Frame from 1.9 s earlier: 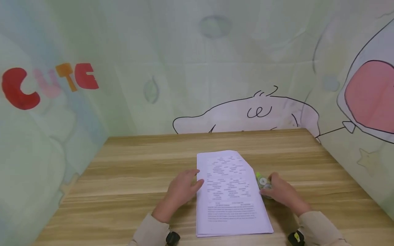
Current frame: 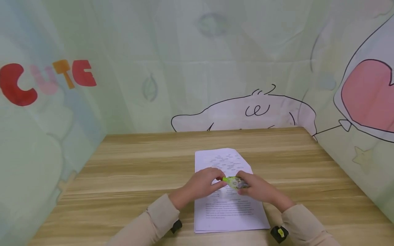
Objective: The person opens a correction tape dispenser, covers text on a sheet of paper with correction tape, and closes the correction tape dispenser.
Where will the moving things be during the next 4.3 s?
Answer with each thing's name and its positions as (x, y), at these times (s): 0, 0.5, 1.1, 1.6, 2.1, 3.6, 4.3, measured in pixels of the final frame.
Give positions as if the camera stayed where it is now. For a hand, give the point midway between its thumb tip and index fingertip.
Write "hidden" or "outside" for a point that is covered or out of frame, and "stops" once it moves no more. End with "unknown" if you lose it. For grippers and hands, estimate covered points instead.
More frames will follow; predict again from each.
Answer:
green and clear correction tape dispenser: (235, 182) (233, 180) (234, 173) (236, 174) (244, 174) (226, 179) (215, 186)
white printed paper sheets: (227, 191) (227, 191) (227, 191) (227, 191) (226, 186) (222, 174) (221, 173)
left hand: (218, 182) (216, 179) (218, 176) (221, 180) (221, 227) (216, 213) (215, 212)
right hand: (227, 184) (225, 182) (224, 176) (228, 178) (235, 177) (217, 178) (207, 185)

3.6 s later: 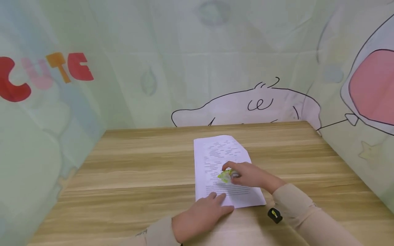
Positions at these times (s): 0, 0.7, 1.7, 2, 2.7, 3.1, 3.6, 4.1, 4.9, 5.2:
green and clear correction tape dispenser: (228, 176) (217, 183) (218, 183) (218, 183) (217, 183) (217, 183) (216, 183) (218, 184) stops
right hand: (220, 175) (210, 182) (211, 181) (210, 181) (209, 183) (210, 182) (210, 183) (211, 182) (213, 182) (215, 182)

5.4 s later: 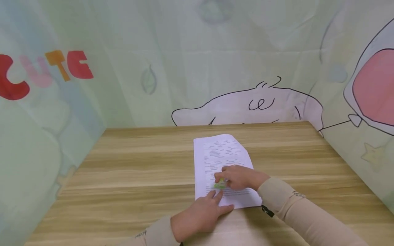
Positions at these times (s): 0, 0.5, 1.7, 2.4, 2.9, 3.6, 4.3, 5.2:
green and clear correction tape dispenser: (221, 183) (223, 183) (232, 176) (235, 180) (236, 180) (230, 182) stops
left hand: (218, 212) (218, 212) (219, 211) (237, 208) (240, 210) stops
right hand: (216, 181) (217, 182) (223, 176) (228, 179) (229, 179) (223, 180) stops

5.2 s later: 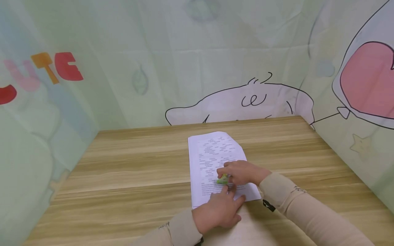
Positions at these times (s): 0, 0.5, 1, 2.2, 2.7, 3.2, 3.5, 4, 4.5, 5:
green and clear correction tape dispenser: (224, 179) (224, 179) (226, 178) (228, 178) (230, 178) (231, 178) (233, 175) (238, 174) (238, 175) (237, 177)
right hand: (217, 178) (218, 178) (220, 177) (222, 177) (223, 177) (224, 178) (226, 174) (231, 172) (230, 174) (229, 176)

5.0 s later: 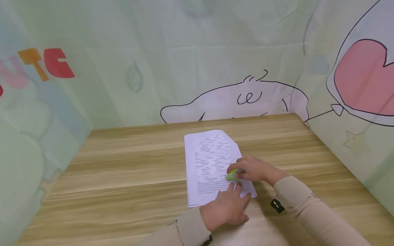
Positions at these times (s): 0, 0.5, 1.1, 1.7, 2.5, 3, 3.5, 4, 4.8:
green and clear correction tape dispenser: (233, 175) (232, 175) (233, 175) (233, 175) (237, 176) (239, 175) (244, 170) (245, 173) (242, 175)
right hand: (225, 174) (225, 175) (226, 175) (227, 175) (231, 175) (233, 174) (235, 170) (237, 172) (234, 174)

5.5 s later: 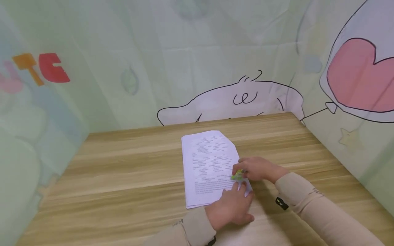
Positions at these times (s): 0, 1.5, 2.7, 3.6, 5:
green and clear correction tape dispenser: (238, 174) (244, 173) (241, 167) (239, 172) (249, 163)
left hand: (245, 204) (245, 204) (225, 171) (215, 171) (185, 158)
right hand: (232, 174) (236, 172) (233, 165) (232, 171) (242, 166)

